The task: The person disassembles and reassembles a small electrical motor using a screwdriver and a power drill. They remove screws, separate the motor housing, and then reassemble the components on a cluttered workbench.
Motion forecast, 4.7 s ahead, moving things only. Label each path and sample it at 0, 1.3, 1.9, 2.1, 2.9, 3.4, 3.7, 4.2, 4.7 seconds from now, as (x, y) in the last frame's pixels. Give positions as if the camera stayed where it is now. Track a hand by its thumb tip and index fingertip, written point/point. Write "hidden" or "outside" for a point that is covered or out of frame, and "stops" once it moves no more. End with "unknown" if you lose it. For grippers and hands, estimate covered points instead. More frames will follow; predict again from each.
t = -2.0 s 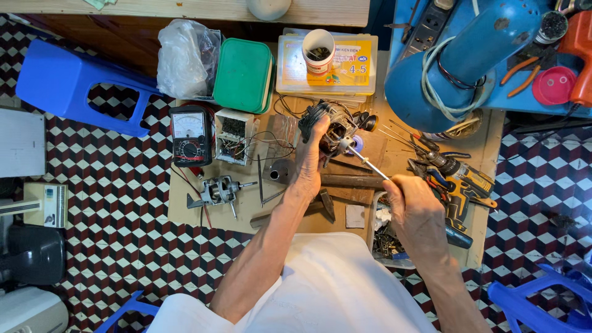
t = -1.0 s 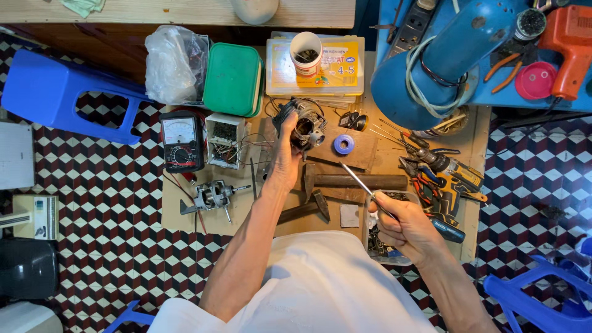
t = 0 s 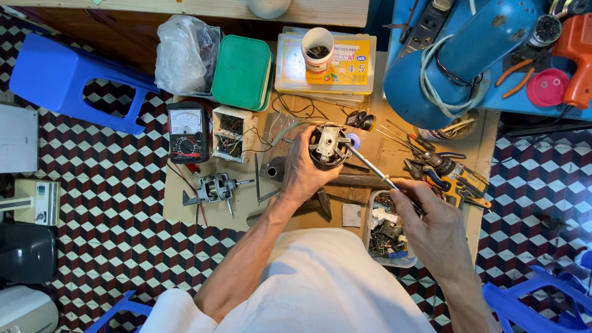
small electric motor with wires: (327, 147) (332, 155) (328, 161) (327, 161) (312, 134) (318, 140) (323, 146) (332, 144) (336, 141)
screwdriver-like steel rod tool: (385, 179) (379, 170) (373, 177) (370, 176) (412, 174) (386, 183) (379, 180) (374, 181) (364, 183)
left hand: (341, 164)/(315, 124) (323, 164)/(342, 135) (319, 170)/(338, 145) (317, 169)/(336, 144) (323, 146)/(311, 124) (289, 125)/(323, 127) (297, 130)/(327, 134) (318, 130)/(328, 132) (326, 137)/(332, 132)
right hand: (396, 197)/(395, 184) (385, 176)/(399, 181) (380, 186)/(387, 184) (374, 178)/(384, 193) (417, 193)/(411, 191) (397, 200)/(397, 188) (388, 197)/(386, 185) (375, 190)/(383, 186) (371, 177)/(356, 190)

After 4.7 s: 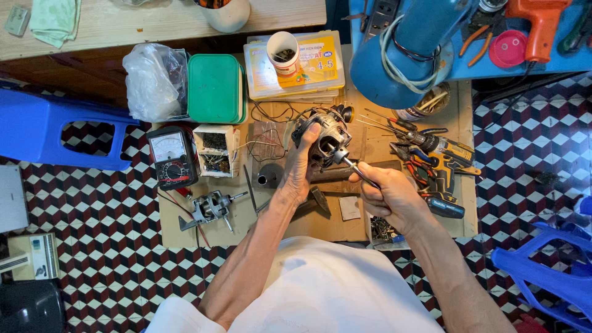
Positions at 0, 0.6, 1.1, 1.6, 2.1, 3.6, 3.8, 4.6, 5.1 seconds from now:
screwdriver-like steel rod tool: (358, 172) (358, 171) (359, 162) (358, 166) (362, 163) (367, 159) stops
left hand: (313, 134)/(318, 129) (320, 127)/(321, 126) (319, 120)/(319, 122) (320, 121)/(320, 122) (322, 122)/(321, 119) (314, 117)/(318, 120) stops
right hand: (364, 164)/(351, 180) (370, 168)/(362, 186) (364, 166)/(367, 173) (363, 157)/(355, 171) (369, 166)/(362, 169) (378, 164)/(370, 171) stops

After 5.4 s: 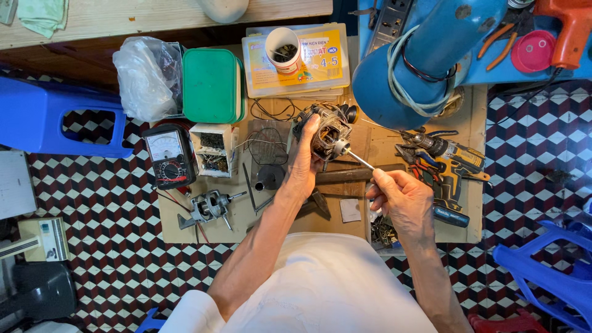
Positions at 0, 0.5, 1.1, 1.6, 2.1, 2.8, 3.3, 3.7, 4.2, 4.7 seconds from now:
small electric motor with wires: (326, 130) (326, 131) (324, 132) (322, 132) (323, 133) (325, 133) (325, 131) (329, 134) (328, 132) (305, 130)
screwdriver-like steel rod tool: (368, 166) (369, 166) (368, 165) (365, 165) (366, 165) (369, 168) (380, 171) (368, 171) (369, 172) (400, 184)
left hand: (313, 122)/(322, 124) (314, 122)/(324, 126) (312, 121)/(324, 130) (309, 121)/(322, 127) (311, 121)/(322, 128) (313, 122)/(325, 125) (313, 121)/(324, 124) (318, 125)/(321, 123) (317, 123)/(322, 119) (279, 116)/(308, 119)
right hand: (381, 173)/(372, 181) (381, 173)/(373, 180) (378, 173)/(371, 179) (376, 173)/(369, 181) (377, 171)/(369, 180) (383, 173)/(369, 188) (391, 184)/(381, 187) (377, 171)/(363, 187) (381, 176)/(370, 193) (425, 203)/(412, 214)

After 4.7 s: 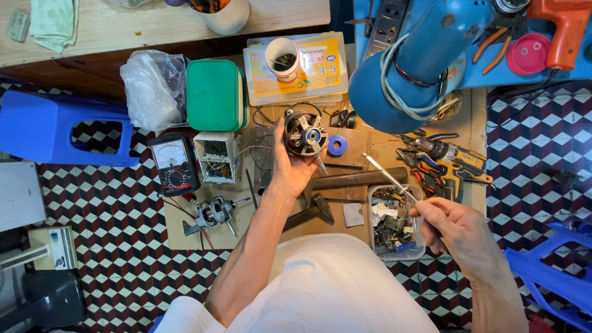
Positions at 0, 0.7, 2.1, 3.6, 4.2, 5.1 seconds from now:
small electric motor with wires: (304, 135) (314, 145) (315, 147) (314, 150) (319, 152) (317, 165)
screwdriver-like steel rod tool: (399, 186) (393, 188) (381, 190) (378, 191) (380, 189) (365, 183)
left hand: (279, 122)/(307, 124) (289, 130)/(326, 138) (289, 136)/(325, 144) (291, 134)/(323, 143) (334, 169)/(303, 137) (325, 186)/(321, 144)
right hand: (424, 204)/(412, 216) (406, 208)/(394, 214) (396, 208)/(384, 213) (393, 209)/(382, 213) (391, 207)/(388, 202) (376, 196)/(375, 187)

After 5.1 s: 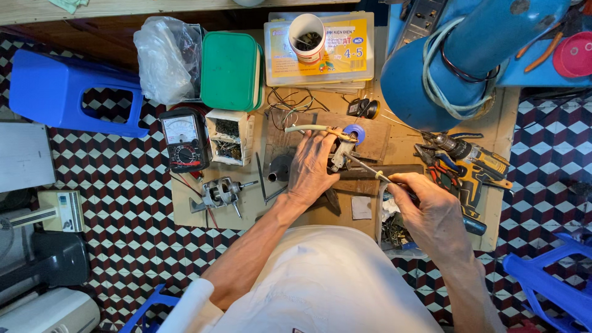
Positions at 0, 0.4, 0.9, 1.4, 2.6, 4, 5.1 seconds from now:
small electric motor with wires: (331, 153) (331, 152) (331, 149) (323, 156) (321, 148) (324, 140) (338, 140)
screwdriver-like steel rod tool: (381, 176) (386, 169) (380, 170) (375, 171) (373, 165) (378, 186) (371, 178)
left hand: (337, 175)/(338, 130) (331, 175)/(345, 131) (327, 169)/(346, 133) (322, 174)/(340, 139) (317, 167)/(334, 133) (301, 125)/(321, 131) (314, 129)/(324, 123)
right hand: (392, 190)/(392, 180) (388, 176)/(400, 177) (387, 171)/(391, 182) (389, 179)/(391, 178) (385, 172)/(384, 176) (394, 209)/(393, 205) (361, 186)/(374, 177)

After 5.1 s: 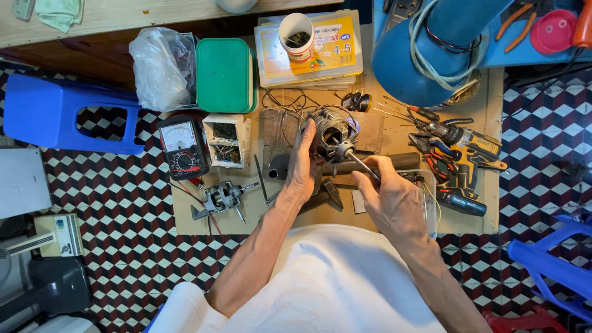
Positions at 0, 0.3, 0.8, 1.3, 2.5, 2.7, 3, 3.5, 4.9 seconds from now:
small electric motor with wires: (332, 135) (336, 134) (341, 135) (355, 134) (367, 138) (368, 139) (368, 139) (346, 127) (330, 131)
screwdriver-like steel rod tool: (366, 168) (370, 166) (374, 166) (385, 159) (394, 142) (397, 142) (392, 141) (391, 153) (386, 153)
left hand: (309, 125)/(317, 120) (317, 125)/(320, 120) (322, 126)/(324, 123) (336, 121)/(348, 125) (347, 120)/(369, 125) (348, 121)/(369, 126) (346, 121)/(368, 127) (328, 118)/(339, 117) (316, 125)/(312, 120)
right hand: (358, 176)/(370, 167) (376, 173)/(371, 176) (378, 171)/(373, 179) (391, 160)/(387, 174) (392, 149)/(400, 141) (397, 147)/(405, 151) (393, 147)/(406, 160) (392, 161)/(398, 159) (393, 163)/(394, 151)

